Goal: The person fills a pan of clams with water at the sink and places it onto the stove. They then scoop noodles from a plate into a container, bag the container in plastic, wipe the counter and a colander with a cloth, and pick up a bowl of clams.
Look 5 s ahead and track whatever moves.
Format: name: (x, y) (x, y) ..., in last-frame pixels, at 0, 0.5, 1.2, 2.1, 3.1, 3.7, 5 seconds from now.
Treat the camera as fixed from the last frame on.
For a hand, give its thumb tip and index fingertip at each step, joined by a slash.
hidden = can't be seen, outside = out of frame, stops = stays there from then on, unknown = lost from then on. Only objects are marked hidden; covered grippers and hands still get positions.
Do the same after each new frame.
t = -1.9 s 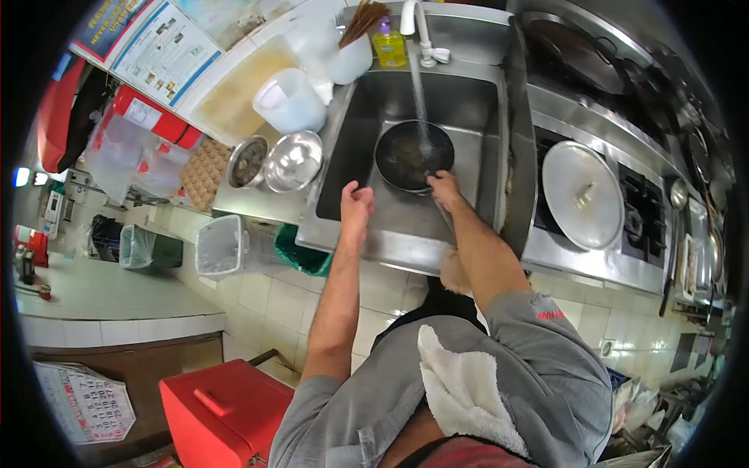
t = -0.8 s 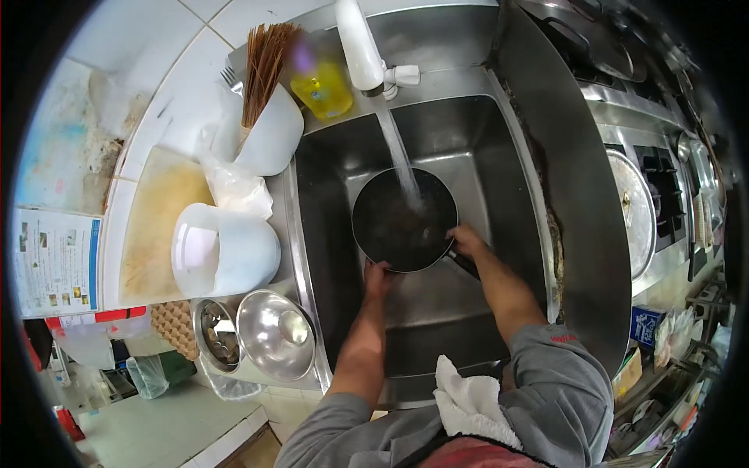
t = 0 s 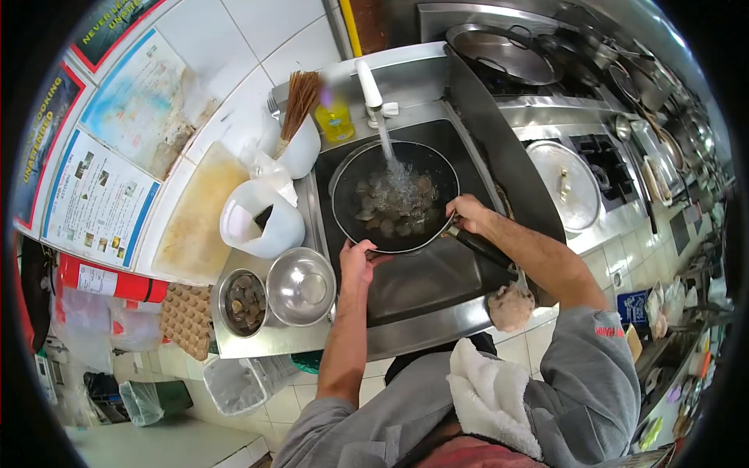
black frying pan of clams: (396, 197) (439, 242) (617, 331) (643, 237) (619, 163) stops
long steel ladle: (632, 154) (632, 154) (632, 154) (632, 154) (632, 154) (630, 158) (665, 171)
left hand: (372, 245)/(368, 232) (386, 308)/(388, 302) (587, 385)/(585, 383) (636, 250)/(634, 241) (621, 184)/(615, 174) (624, 186)/(615, 175) (628, 264)/(632, 270)
right hand: (446, 210)/(444, 206) (498, 275)/(499, 267) (638, 378)/(636, 372) (658, 274)/(660, 266) (643, 185)/(639, 175) (648, 212)/(651, 202) (675, 212)/(677, 203)

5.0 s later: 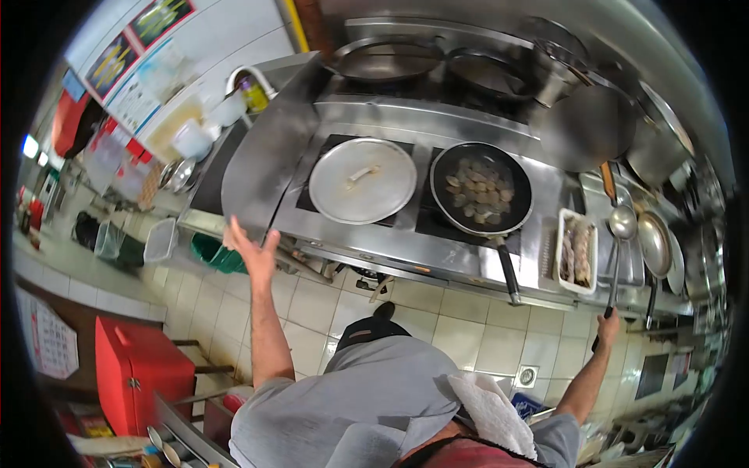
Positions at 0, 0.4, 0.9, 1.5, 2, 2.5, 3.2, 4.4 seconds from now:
orange stove knob: hidden hidden hidden hidden (475, 286) (475, 286) (475, 286) (422, 272)
left hand: (271, 232)/(235, 218) (209, 135)/(208, 134) (257, 113)/(259, 115) (335, 101)/(342, 103) (331, 83)/(337, 83) (248, 76)/(262, 67) (356, 370)/(356, 366) (436, 267)/(429, 265)
right hand: (600, 317)/(613, 307) (601, 378)/(607, 380) (388, 415)/(388, 413) (298, 418)/(305, 424) outside unknown

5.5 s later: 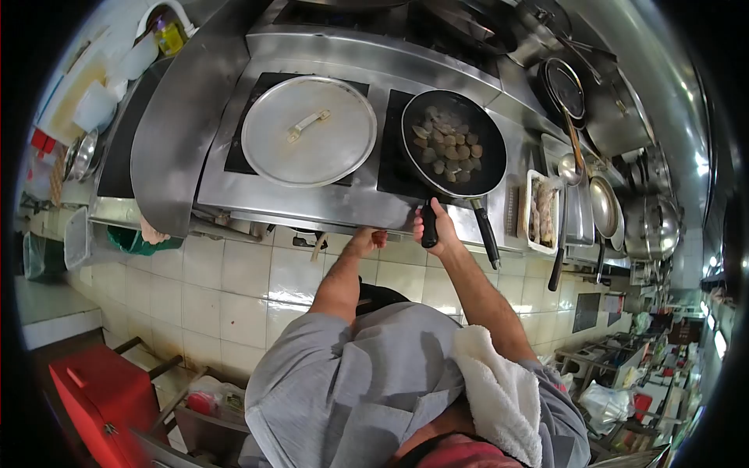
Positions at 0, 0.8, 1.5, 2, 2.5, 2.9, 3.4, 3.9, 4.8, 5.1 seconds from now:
black long-nosed gas lighter: (429, 219) (420, 207) (422, 210) (459, 342) outside hidden hidden hidden hidden hidden
white plastic basket of seafood: (542, 212) (542, 212) (542, 212) (542, 212) (542, 212) (542, 212) (542, 212) (544, 218) (547, 299) (537, 411)
orange stove knob: (378, 238) hidden hidden (438, 235) (438, 235) (438, 235) (438, 235) hidden hidden hidden
left hand: (382, 223)/(383, 229) (341, 257)/(338, 264) (340, 256)/(339, 259) (331, 305)/(328, 303) (404, 288)/(401, 285) (471, 347)/(469, 342) (523, 270)/(517, 267) (530, 221)/(521, 219) (544, 286)/(538, 279) (533, 401)/(532, 396)
right hand: (435, 197)/(418, 212) (425, 187)/(415, 200) (432, 189)/(421, 201) (446, 355)/(450, 339) outside unknown

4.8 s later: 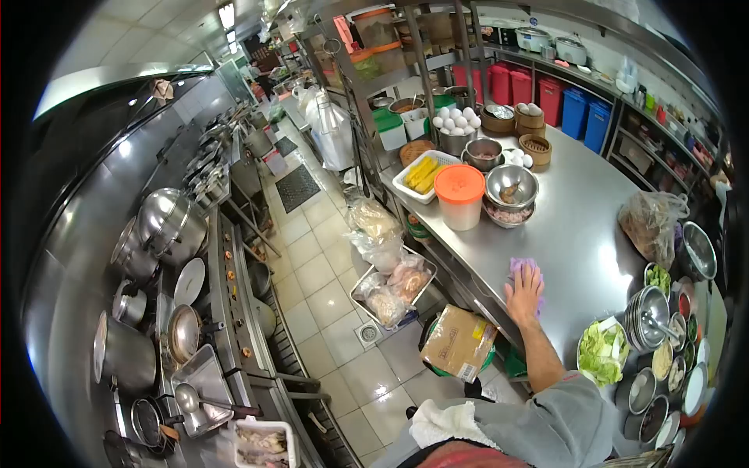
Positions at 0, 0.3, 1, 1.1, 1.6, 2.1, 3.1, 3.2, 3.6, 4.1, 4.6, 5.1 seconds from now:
white plastic basket of seafood: (264, 446) (357, 360) (529, 274) (541, 267) (557, 267) (557, 267) hidden hidden hidden hidden hidden hidden
purple cloth: (524, 275) (581, 252) stops
white towel: (445, 422) (445, 422) (445, 422) (445, 422) outside hidden hidden hidden hidden hidden hidden hidden
left hand: (260, 458)/(262, 455) (348, 385)/(346, 383) (523, 288)/(520, 290) (535, 287)/(533, 290) (442, 395)/(437, 390) (561, 465)/(557, 463) unknown
right hand: (512, 285)/(522, 268) (571, 253)/(582, 242) (585, 370)/(591, 351) (563, 412)/(575, 382) outside unknown

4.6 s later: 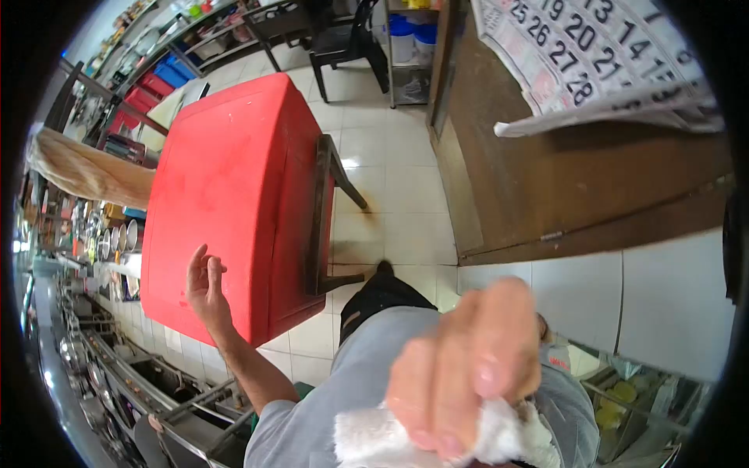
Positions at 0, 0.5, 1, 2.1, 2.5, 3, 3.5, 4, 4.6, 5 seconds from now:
white towel: (451, 439) (421, 62) outside outside outside (187, 11) (171, 22) (161, 34) (151, 41) (153, 40)
left hand: (212, 256)/(205, 242) (264, 99)/(259, 93) (278, 54)/(271, 53) (241, 73)/(239, 79) (252, 106)/(254, 104) (193, 107)/(196, 110) (176, 97)/(176, 98) (170, 98)/(171, 98) (149, 84)/(149, 86) (156, 87)/(158, 89)
right hand: (525, 421)/(512, 402) outside outside outside outside (160, 8)/(156, 11) (147, 20)/(145, 22) (138, 29)/(139, 31) (129, 37)/(129, 40) (124, 44)/(124, 45)

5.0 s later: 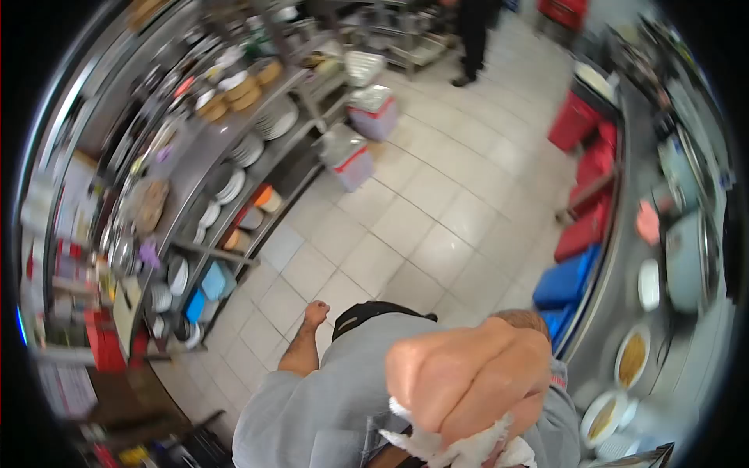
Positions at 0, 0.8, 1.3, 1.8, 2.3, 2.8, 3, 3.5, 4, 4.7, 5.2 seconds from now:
white towel: (462, 447) (321, 235) (235, 216) (218, 251) (222, 289) stops
metal spoon: hidden hidden hidden hidden hidden hidden hidden (118, 155) (258, 204) (516, 342) (616, 345)
left hand: (328, 307)/(326, 307) (243, 310)/(245, 313) (238, 328)/(243, 331) (127, 312)/(130, 313) (111, 213)/(109, 207) (125, 191)/(126, 190) (125, 191)/(125, 191) (119, 154)/(121, 153) (259, 217)/(261, 216) (521, 243)/(524, 242) (622, 260)/(615, 261)
right hand: (503, 465)/(468, 456) (155, 246)/(169, 258) (120, 218)/(122, 220) (119, 244)/(121, 246) (172, 200)/(177, 202) (229, 291)/(230, 294) (225, 282)/(229, 286) (206, 230)/(213, 229) (248, 236)/(262, 226) (498, 344)/(501, 345) (603, 348)/(608, 352)

